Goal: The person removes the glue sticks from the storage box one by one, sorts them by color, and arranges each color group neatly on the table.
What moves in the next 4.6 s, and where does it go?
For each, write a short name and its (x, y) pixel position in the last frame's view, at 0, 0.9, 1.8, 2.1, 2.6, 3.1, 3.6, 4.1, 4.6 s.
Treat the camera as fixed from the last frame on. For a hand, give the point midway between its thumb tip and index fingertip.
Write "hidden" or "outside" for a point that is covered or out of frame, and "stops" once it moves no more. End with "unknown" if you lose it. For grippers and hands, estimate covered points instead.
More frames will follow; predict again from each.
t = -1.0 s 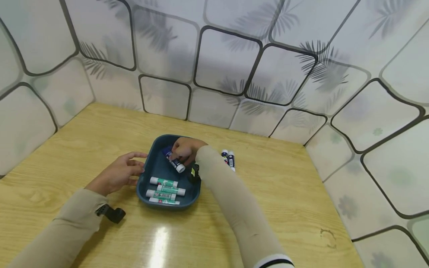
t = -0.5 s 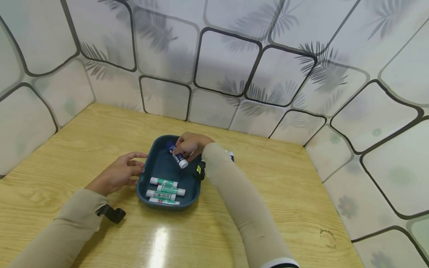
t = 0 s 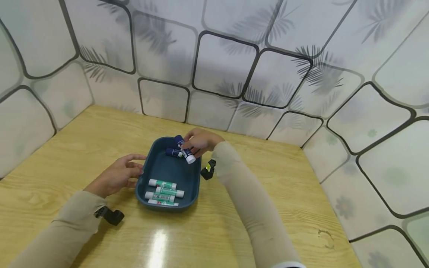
dark blue glue stick: (185, 150) (214, 147) (231, 151) (235, 155) (239, 161) (238, 164) (238, 164) (238, 165) (235, 162)
right hand: (182, 145) (212, 142) (231, 147) (234, 150) (238, 156) (238, 159) (238, 160) (237, 161) (240, 158)

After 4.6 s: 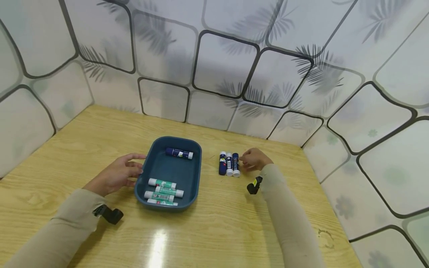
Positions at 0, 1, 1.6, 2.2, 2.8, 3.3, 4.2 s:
dark blue glue stick with colorful label: (179, 153) (179, 153) (179, 153) (179, 153) (179, 153) (179, 154) (177, 162)
right hand: (240, 158) (230, 140) (213, 136) (196, 135) (180, 138) (174, 141) (170, 148)

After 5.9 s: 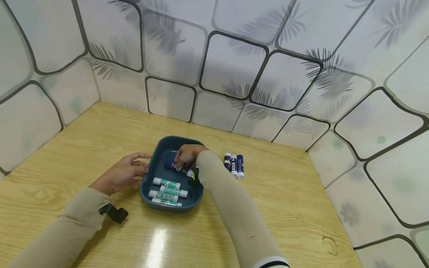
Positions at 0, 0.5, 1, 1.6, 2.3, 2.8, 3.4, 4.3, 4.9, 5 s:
dark blue glue stick with colorful label: (180, 169) (178, 169) (179, 162) (184, 155) (201, 148) (215, 149) (231, 151) (248, 156) (250, 161) (250, 162)
right hand: (174, 164) (175, 165) (177, 159) (181, 150) (199, 144) (213, 143) (230, 146) (246, 151) (249, 157) (249, 157)

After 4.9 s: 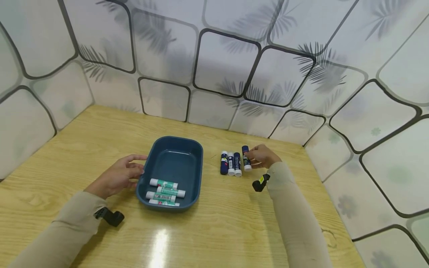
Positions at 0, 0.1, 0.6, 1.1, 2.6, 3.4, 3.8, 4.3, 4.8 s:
right hand: (245, 154) (245, 155) (244, 159) (244, 160) (245, 154) (230, 144) (217, 144) (198, 143) (179, 148)

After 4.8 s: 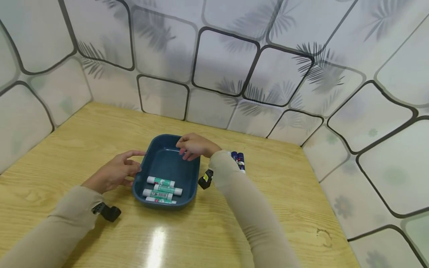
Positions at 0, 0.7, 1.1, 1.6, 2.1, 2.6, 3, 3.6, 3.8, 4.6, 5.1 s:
green and white glue stick: (161, 182) (161, 182) (161, 182) (161, 182) (162, 178) (163, 166) (167, 154) (180, 147) (187, 148) (215, 168) (221, 178)
right hand: (177, 146) (158, 164) (155, 172) (156, 181) (158, 176) (161, 164) (165, 150) (178, 139) (187, 140) (216, 159) (221, 170)

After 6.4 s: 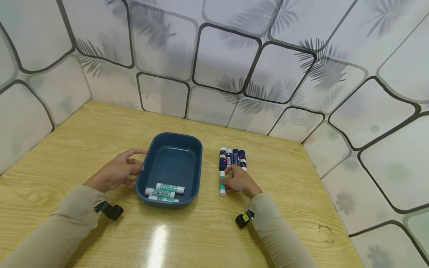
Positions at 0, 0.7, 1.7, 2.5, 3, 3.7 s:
left hand: (146, 159) (145, 159) (145, 159) (146, 170) (147, 170) (145, 160)
right hand: (222, 176) (222, 176) (218, 166) (190, 165) (173, 174) (161, 180)

